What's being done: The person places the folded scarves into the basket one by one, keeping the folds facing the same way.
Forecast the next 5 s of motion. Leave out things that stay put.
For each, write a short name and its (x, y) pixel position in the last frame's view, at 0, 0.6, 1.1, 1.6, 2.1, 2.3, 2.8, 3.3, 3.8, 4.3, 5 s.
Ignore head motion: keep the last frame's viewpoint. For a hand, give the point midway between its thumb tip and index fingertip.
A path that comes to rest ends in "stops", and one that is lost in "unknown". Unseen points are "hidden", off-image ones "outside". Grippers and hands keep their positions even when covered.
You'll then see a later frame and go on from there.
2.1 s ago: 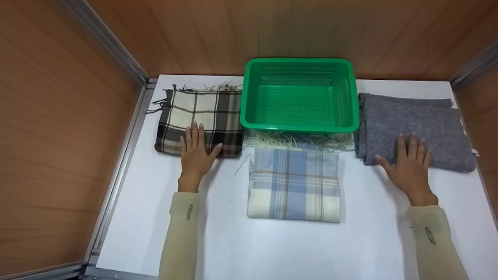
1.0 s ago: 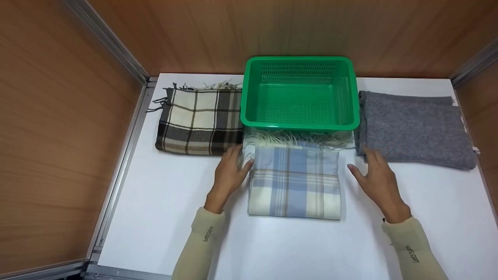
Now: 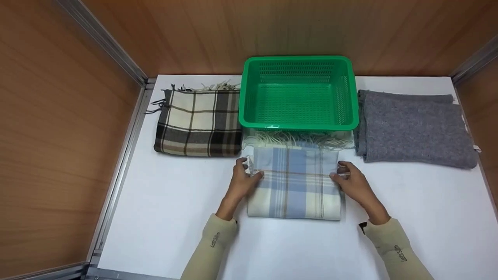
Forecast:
light blue and cream plaid scarf: (294, 180) (294, 182) (296, 184) (302, 183) (308, 172) (310, 166) (312, 148) (311, 131) (311, 120) (311, 111) (311, 103)
left hand: (251, 165) (254, 170) (257, 172) (260, 172) (265, 164) (265, 157) (266, 139) (265, 124) (264, 111) (265, 102) (266, 94)
right hand: (332, 167) (332, 171) (335, 172) (343, 168) (354, 158) (357, 150) (360, 132) (356, 113) (355, 101) (354, 92) (352, 85)

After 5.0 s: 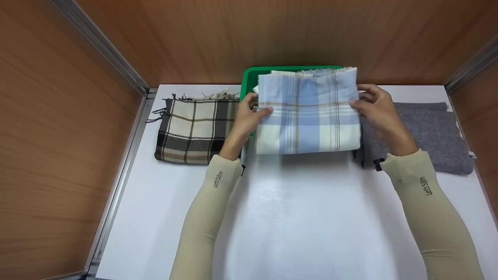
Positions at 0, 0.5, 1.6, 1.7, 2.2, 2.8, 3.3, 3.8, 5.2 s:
light blue and cream plaid scarf: (308, 111) (306, 108) (306, 99) (306, 99) (304, 93) (299, 102) (298, 109) stops
left hand: (264, 103) (263, 98) (264, 88) (264, 88) (264, 83) (259, 93) (268, 104) (262, 104) (232, 115)
right hand: (347, 94) (346, 89) (344, 81) (344, 82) (341, 80) (333, 89) (327, 97) (335, 97) (324, 116)

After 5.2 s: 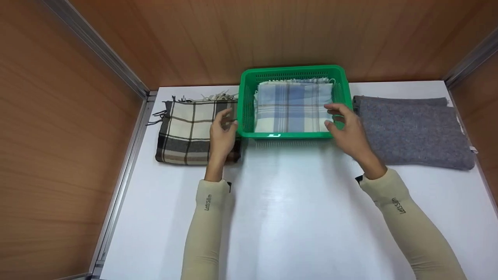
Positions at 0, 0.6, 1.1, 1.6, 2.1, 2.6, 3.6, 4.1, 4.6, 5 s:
brown and cream plaid scarf: (200, 131) (200, 131) (200, 131) (200, 131) (200, 131) (201, 132) (201, 133) (201, 133) (202, 139) (204, 145)
left hand: (231, 115) (200, 124) (189, 130) (178, 137) (164, 142) (159, 148) (164, 155) (166, 157) (164, 162) (166, 163)
right hand: (322, 113) (290, 133) (276, 143) (264, 155) (259, 156) (255, 153) (240, 149) (235, 144) (236, 150) (237, 153)

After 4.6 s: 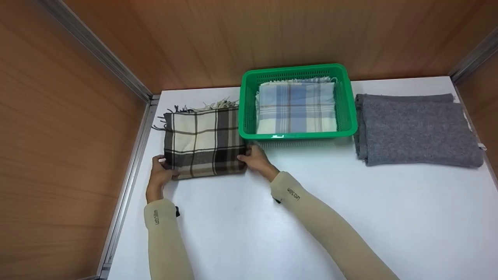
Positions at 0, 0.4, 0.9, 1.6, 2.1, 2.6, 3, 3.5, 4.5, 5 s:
brown and cream plaid scarf: (205, 142) (206, 148) (206, 150) (207, 157) (202, 164) (192, 171) (186, 175) (180, 170) (225, 127) (224, 127)
left hand: (168, 166) (170, 166) (166, 160) (167, 164) (163, 170) (150, 178) (142, 181) (135, 177) (178, 133) (178, 133)
right hand: (238, 152) (240, 155) (241, 149) (238, 148) (231, 158) (222, 164) (214, 168) (209, 166) (263, 123) (265, 121)

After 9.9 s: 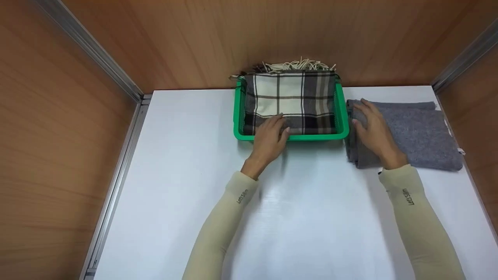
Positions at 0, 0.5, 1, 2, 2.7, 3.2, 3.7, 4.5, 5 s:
gray wool scarf: (403, 135) (403, 135) (403, 135) (403, 135) (403, 135) (399, 134) (398, 134) (400, 147) (402, 153)
left hand: (285, 123) (303, 137) (318, 149) (333, 155) (339, 153) (342, 152) (348, 150) (345, 156) (351, 160)
right hand: (350, 112) (377, 119) (396, 125) (424, 136) (440, 138) (445, 137) (443, 140) (439, 154) unknown

